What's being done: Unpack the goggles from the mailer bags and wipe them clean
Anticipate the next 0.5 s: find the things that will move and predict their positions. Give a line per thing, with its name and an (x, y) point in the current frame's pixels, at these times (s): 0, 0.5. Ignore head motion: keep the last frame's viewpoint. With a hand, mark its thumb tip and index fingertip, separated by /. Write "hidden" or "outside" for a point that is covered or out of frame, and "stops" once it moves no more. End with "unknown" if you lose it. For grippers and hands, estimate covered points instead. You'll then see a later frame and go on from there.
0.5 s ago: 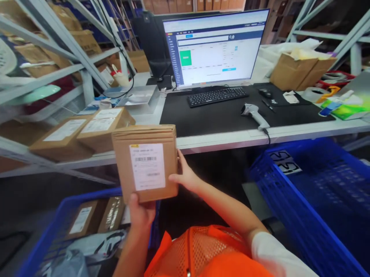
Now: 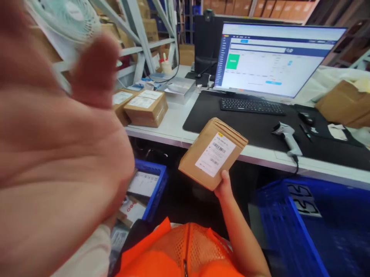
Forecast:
flat cardboard box with white shipping label: (213, 154) (208, 162)
right hand: (223, 170)/(219, 160) (220, 178)/(219, 165)

